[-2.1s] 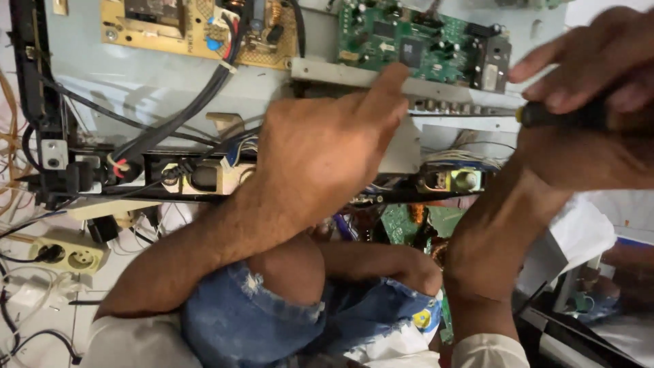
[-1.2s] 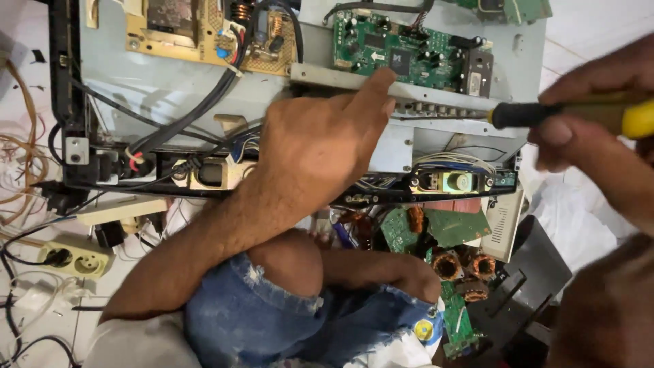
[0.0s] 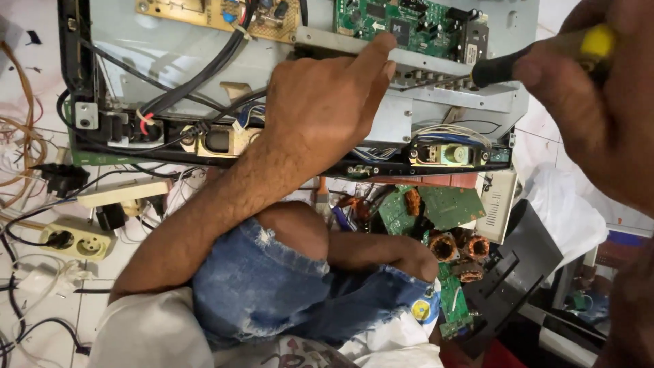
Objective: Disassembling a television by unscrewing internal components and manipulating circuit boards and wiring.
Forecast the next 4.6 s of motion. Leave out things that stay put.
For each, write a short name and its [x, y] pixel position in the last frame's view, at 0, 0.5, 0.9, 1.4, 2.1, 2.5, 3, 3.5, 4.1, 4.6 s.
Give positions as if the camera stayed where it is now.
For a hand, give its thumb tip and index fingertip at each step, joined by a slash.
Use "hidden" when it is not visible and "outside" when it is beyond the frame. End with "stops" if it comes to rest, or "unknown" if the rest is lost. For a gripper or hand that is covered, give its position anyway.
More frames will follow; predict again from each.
yellow and black screwdriver: [499, 70] [493, 66] [495, 64] [483, 77] [481, 102] [477, 112] [482, 110] [605, 120] [581, 107] [578, 103]
right hand: [532, 53]/[558, 28] [531, 33]/[546, 25] [543, 16]/[535, 34] [503, 89]/[504, 64] [499, 113]/[516, 64] [498, 114]/[503, 92] [502, 114]/[531, 65] outside [644, 85]/[638, 86] [648, 78]/[632, 81]

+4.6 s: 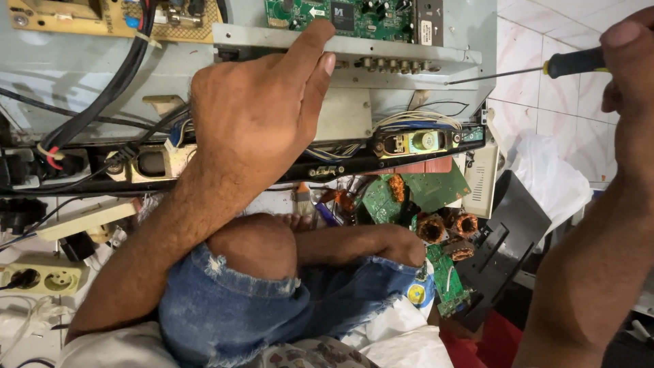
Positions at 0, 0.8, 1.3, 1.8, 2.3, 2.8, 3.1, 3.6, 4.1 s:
yellow and black screwdriver: [560, 65] [553, 59] [547, 78] [546, 77] [546, 86] [529, 113] [495, 137] [318, 251] hidden
left hand: [324, 54]/[323, 20] [320, 54]/[321, 17] [317, 54]/[320, 19] [318, 53]/[319, 17] [314, 49]/[316, 16] [314, 47]/[319, 13] [307, 44]/[311, 6] [320, 60]/[324, 21] [339, 59]/[344, 11]
right hand: [635, 28]/[618, 34] [630, 9]/[601, 30] [593, 104]/[569, 81] [563, 80]/[563, 81] [584, 63]/[577, 56] [542, 129]/[532, 117] [493, 165]/[491, 126] [329, 269]/[312, 247] [272, 195]/[278, 199]

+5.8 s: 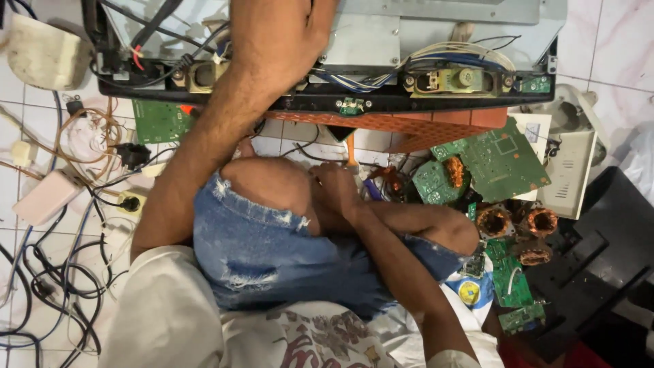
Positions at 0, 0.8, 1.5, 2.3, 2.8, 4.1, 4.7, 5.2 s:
right hand: [314, 180]/[315, 176] [315, 198]/[323, 196] [311, 201]/[324, 204] [321, 121]/[336, 107] [325, 114]/[341, 101] [322, 124]/[338, 115] [330, 138]/[337, 132] [334, 173]/[322, 149]

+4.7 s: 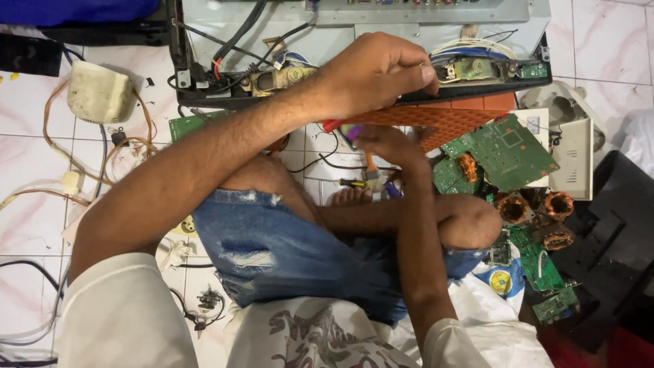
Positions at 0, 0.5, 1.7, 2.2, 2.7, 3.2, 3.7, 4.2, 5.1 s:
small red-handled screwdriver: [333, 126] hidden [498, 122] [483, 122] [466, 130] [466, 126] [503, 121] [495, 108] [480, 84]
left hand: [426, 77]/[427, 96] [451, 72]/[451, 87] [529, 38]/[514, 81] [507, 49]/[495, 93] [487, 46]/[488, 85] [483, 35]/[480, 83] [484, 85]/[482, 103] [477, 60]/[480, 51] [461, 7]/outside
right hand: [356, 143]/[361, 139] [381, 152]/[366, 136] [457, 108]/[471, 89] [447, 114]/[453, 107] [435, 117]/[440, 104] [443, 105]/[443, 97] [491, 88]/[486, 89] [480, 120]/[499, 91] [484, 98]/[481, 88]

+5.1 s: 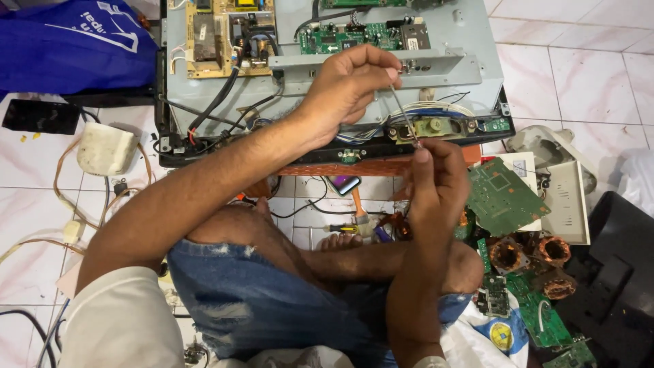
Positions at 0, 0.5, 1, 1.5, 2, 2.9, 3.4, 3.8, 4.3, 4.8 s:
small red-handled screwdriver: [417, 141] [420, 134] [423, 132] [421, 131] [424, 134] [415, 134] [420, 133] [416, 133] [439, 142] [413, 152]
left hand: [389, 79]/[394, 71] [391, 73]/[401, 71] [387, 67]/[397, 68] [387, 64]/[398, 70] [390, 70]/[399, 72] [398, 81]/[407, 73] [399, 80]/[409, 79] [401, 97]/[408, 95] [398, 95]/[392, 121] [346, 43]/[352, 88]
right hand: [422, 154]/[420, 144] [425, 155]/[428, 132] [428, 153]/[430, 134] [427, 151]/[430, 134] [441, 147]/[430, 136] [425, 145]/[406, 138] [436, 142]/[410, 137] [429, 144]/[408, 139] [448, 157]/[456, 140] [423, 148]/[427, 146]

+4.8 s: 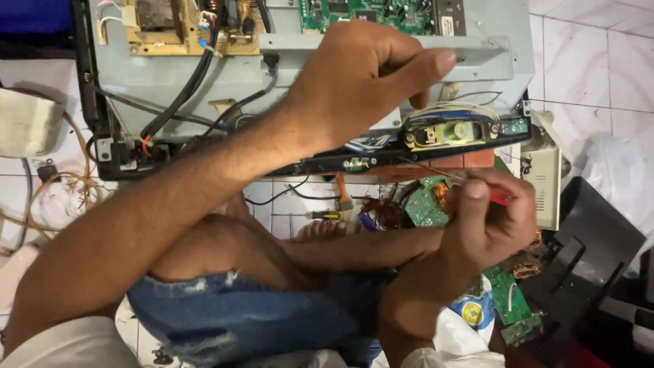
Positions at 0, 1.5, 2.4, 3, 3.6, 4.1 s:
small red-handled screwdriver: [465, 182] [437, 162] [441, 168] [472, 190] [444, 182] [441, 182]
left hand: [446, 65]/[414, 109] [443, 89]/[408, 127] [443, 100]/[409, 132] [397, 148]/[408, 134] [398, 151]/[399, 144] [401, 154]/[399, 149]
right hand: [480, 181]/[485, 177] [449, 158]/[454, 157] [457, 167]/[459, 165] [493, 195]/[497, 188] [461, 177]/[458, 171] [457, 174]/[451, 169]

